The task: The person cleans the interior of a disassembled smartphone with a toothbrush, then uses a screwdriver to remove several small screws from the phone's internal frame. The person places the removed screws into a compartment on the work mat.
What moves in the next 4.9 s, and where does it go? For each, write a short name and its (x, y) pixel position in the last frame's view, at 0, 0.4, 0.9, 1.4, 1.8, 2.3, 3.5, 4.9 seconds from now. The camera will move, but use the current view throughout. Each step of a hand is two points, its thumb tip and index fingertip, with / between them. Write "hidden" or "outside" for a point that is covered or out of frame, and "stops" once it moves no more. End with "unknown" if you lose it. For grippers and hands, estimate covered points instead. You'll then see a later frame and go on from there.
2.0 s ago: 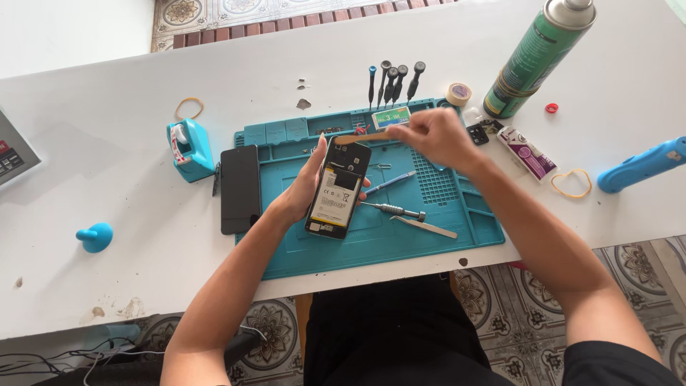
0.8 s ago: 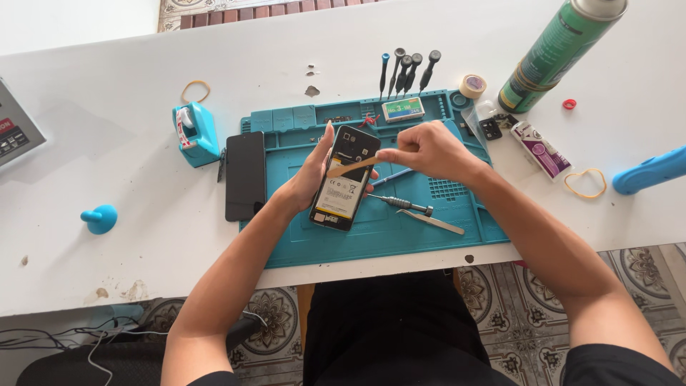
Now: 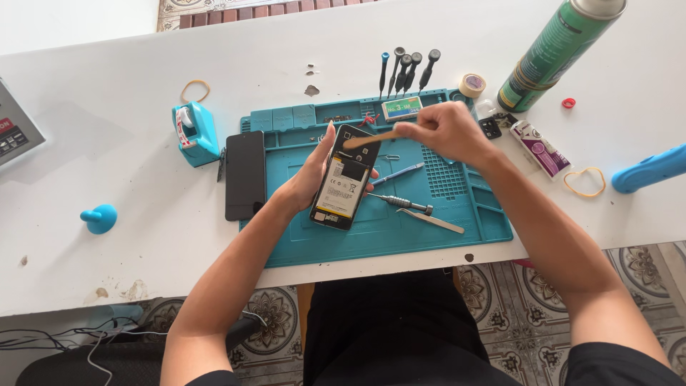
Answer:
opened smartphone body: (345, 177) (345, 177) (346, 177) (346, 177) (347, 177) (348, 177) (353, 171) (335, 156)
bamboo toothbrush: (378, 137) (361, 163) (363, 162) (363, 162) (376, 136) (387, 131) (382, 122) (377, 147)
left hand: (328, 131)/(371, 153) (329, 130)/(372, 151) (329, 129)/(371, 149) (325, 128)/(371, 150) (324, 127)/(372, 149) (327, 128)/(372, 148) (354, 165)/(370, 143) (330, 136)/(358, 149)
right hand: (395, 130)/(434, 141) (381, 157)/(414, 164) (381, 155)/(416, 162) (381, 154)/(414, 163) (393, 131)/(422, 147) (403, 121)/(443, 133) (403, 114)/(428, 131) (394, 133)/(416, 134)

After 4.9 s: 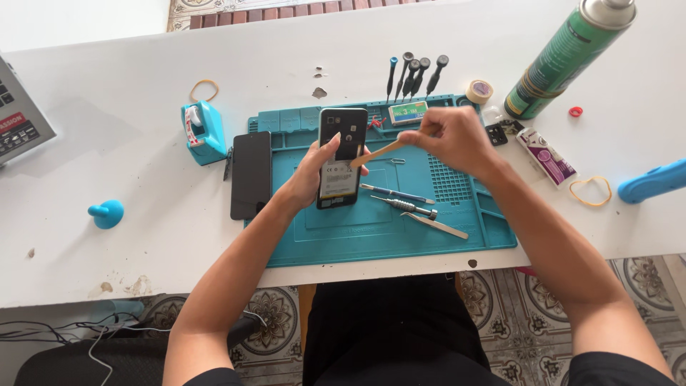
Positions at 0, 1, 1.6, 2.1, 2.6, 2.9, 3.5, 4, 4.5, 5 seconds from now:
bamboo toothbrush: (383, 151) (372, 164) (373, 155) (370, 157) (368, 146) stops
right hand: (400, 138)/(422, 138) (392, 153)/(417, 153) (395, 145)/(415, 150) (392, 146)/(398, 143) (386, 148)/(396, 155) stops

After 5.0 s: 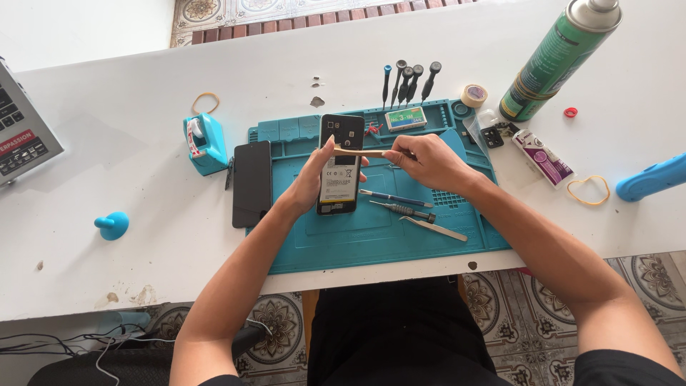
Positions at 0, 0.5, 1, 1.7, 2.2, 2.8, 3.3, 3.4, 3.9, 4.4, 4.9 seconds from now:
bamboo toothbrush: (369, 153) (369, 153) (368, 154) (368, 155) (368, 155) (368, 155) (368, 156) (368, 156) (368, 154) (360, 170) (361, 161)
left hand: (331, 140)/(364, 158) (332, 140)/(365, 159) (332, 139)/(365, 160) (331, 141)/(364, 160) (333, 143)/(363, 160) (333, 142)/(363, 160) (333, 142)/(363, 160) (333, 143)/(364, 160) (333, 141)/(364, 160) (331, 142)/(365, 160) (306, 131)/(360, 149)

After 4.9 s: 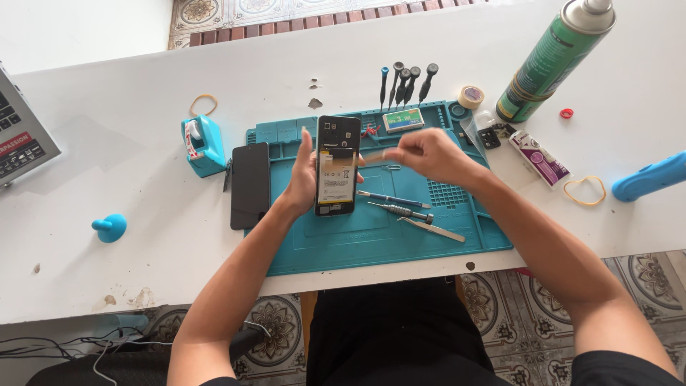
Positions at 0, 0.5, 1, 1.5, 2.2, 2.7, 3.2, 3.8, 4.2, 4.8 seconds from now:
bamboo toothbrush: (359, 162) (366, 178) (376, 139) (379, 152) (377, 156) (376, 169) (369, 188) (369, 190) (377, 170) (379, 161)
left hand: (304, 132)/(358, 150) (334, 137)/(341, 148) (336, 138)/(324, 141) (330, 133)/(324, 140) stops
right hand: (386, 156)/(403, 166) (394, 164)/(407, 173) (403, 136)/(419, 146) (405, 145)/(422, 153) (400, 149)/(421, 156) (398, 159)/(412, 161) (391, 177)/(414, 178) (389, 181)/(409, 181) (399, 159)/(417, 163) (401, 152)/(421, 157)

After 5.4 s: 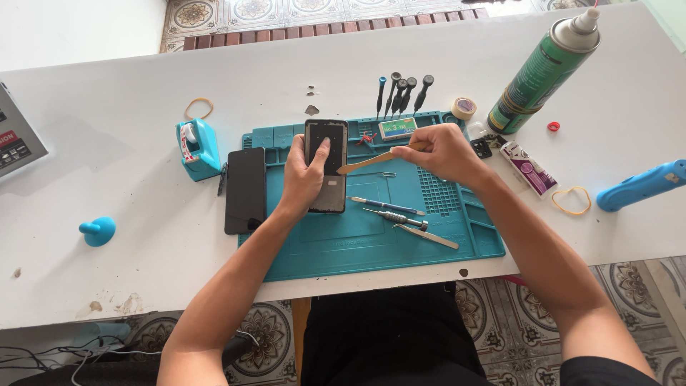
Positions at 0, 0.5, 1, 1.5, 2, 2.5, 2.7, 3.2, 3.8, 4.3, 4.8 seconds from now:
opened smartphone body: (326, 166) (353, 181) (330, 159) (343, 166) (349, 172) (343, 167) (341, 166) (348, 175) (342, 176) (336, 165) (330, 152)
bamboo toothbrush: (373, 161) (382, 128) (380, 128) (373, 142) (368, 150) (383, 128) (386, 125) (369, 141) (353, 164) (353, 176) (354, 190)
left hand: (325, 141)/(322, 149) (357, 160)/(350, 156) (334, 143)/(324, 137) (347, 156)/(337, 144) (354, 164)/(344, 153) (347, 153)/(337, 142) (345, 151)/(337, 141) (343, 162)/(340, 154) (298, 144)/(335, 150) (307, 132)/(321, 154) (300, 130)/(316, 143)
right hand: (395, 154)/(413, 160) (414, 127)/(423, 139) (410, 126)/(420, 139) (402, 139)/(414, 147) (397, 148)/(413, 153) (411, 125)/(422, 132) (412, 121)/(423, 128) (395, 142)/(407, 154) (378, 163)/(402, 176) (373, 175)/(397, 182) (374, 185)/(397, 186)

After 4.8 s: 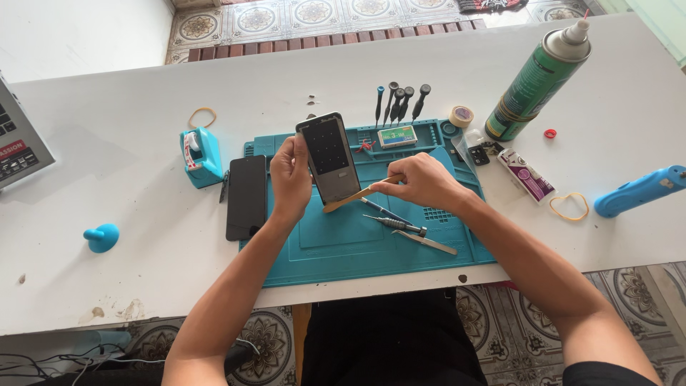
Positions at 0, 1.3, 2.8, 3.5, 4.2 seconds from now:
opened smartphone body: (330, 160) (323, 167) (342, 178) (336, 177) (312, 178)
bamboo toothbrush: (355, 197) (372, 190) (373, 139) (377, 134) (361, 155)
left hand: (301, 138)/(317, 151) (294, 135)/(310, 154) (322, 151)/(332, 161) (313, 144)/(322, 163) (310, 145)/(325, 161)
right hand: (374, 192)/(397, 192) (392, 179)/(412, 176) (399, 142)/(414, 157) (399, 137)/(417, 154) (390, 157)/(410, 171)

